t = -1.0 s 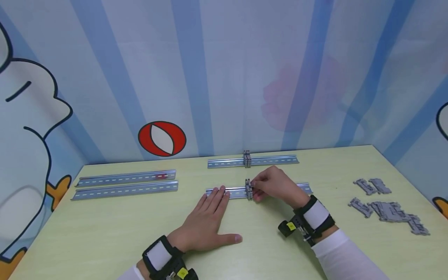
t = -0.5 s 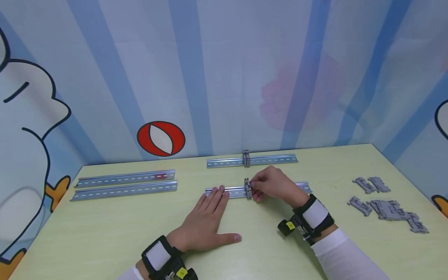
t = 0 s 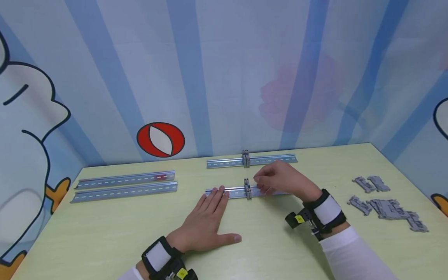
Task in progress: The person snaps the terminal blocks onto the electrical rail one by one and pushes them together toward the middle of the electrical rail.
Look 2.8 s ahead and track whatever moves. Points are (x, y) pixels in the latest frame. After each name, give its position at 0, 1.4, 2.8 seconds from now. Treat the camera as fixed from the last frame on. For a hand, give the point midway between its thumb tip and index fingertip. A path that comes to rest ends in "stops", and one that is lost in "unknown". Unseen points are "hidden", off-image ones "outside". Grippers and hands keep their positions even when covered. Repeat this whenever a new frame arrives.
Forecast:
gray terminal block: (364, 184) (360, 181) (339, 183)
right hand: (253, 177) (353, 178) (328, 178)

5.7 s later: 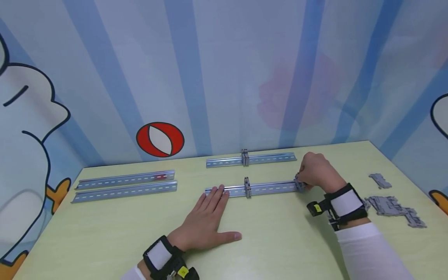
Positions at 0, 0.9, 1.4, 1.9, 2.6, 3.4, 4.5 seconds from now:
gray terminal block: (299, 183) (280, 184) (272, 185) (265, 185) (253, 186) stops
right hand: (293, 177) (274, 178) (267, 179) (261, 179) (250, 181) (248, 182) (297, 180)

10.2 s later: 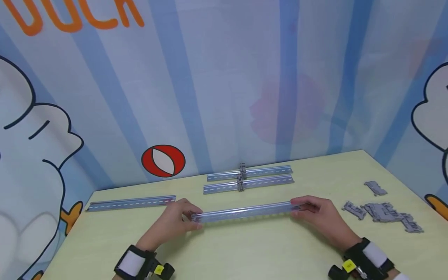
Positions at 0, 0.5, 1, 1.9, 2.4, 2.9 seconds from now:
slotted metal rail: (246, 212) (252, 207) stops
gray terminal block: (354, 210) (354, 210) (354, 210) (352, 207) (351, 206) (346, 204)
left hand: (204, 214) (214, 207) (214, 205) (229, 223) unknown
right hand: (284, 201) (292, 197) (294, 197) (305, 192) (345, 206) (341, 203)

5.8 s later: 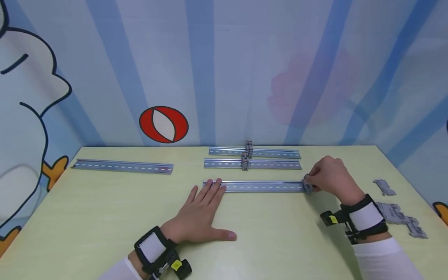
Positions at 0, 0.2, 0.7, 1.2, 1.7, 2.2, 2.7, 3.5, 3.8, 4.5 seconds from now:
gray terminal block: (307, 184) (307, 184) (307, 184) (307, 184) (300, 184) (296, 184) (290, 184) (282, 185) (274, 185) (261, 185)
right hand: (299, 179) (300, 178) (300, 178) (298, 178) (293, 177) (289, 177) (283, 177) (278, 180) (270, 179) (255, 178)

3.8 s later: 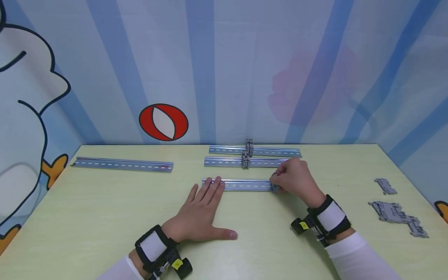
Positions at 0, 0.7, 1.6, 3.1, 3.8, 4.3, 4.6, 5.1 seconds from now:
gray terminal block: (274, 184) (261, 183) (250, 183) stops
gray terminal block: (385, 186) (385, 186) (385, 186) (384, 185) (382, 182) (375, 181) (369, 174) (354, 169)
right hand: (271, 178) (256, 177) (248, 172) (373, 180) (373, 182) (365, 179) (358, 174) (341, 165)

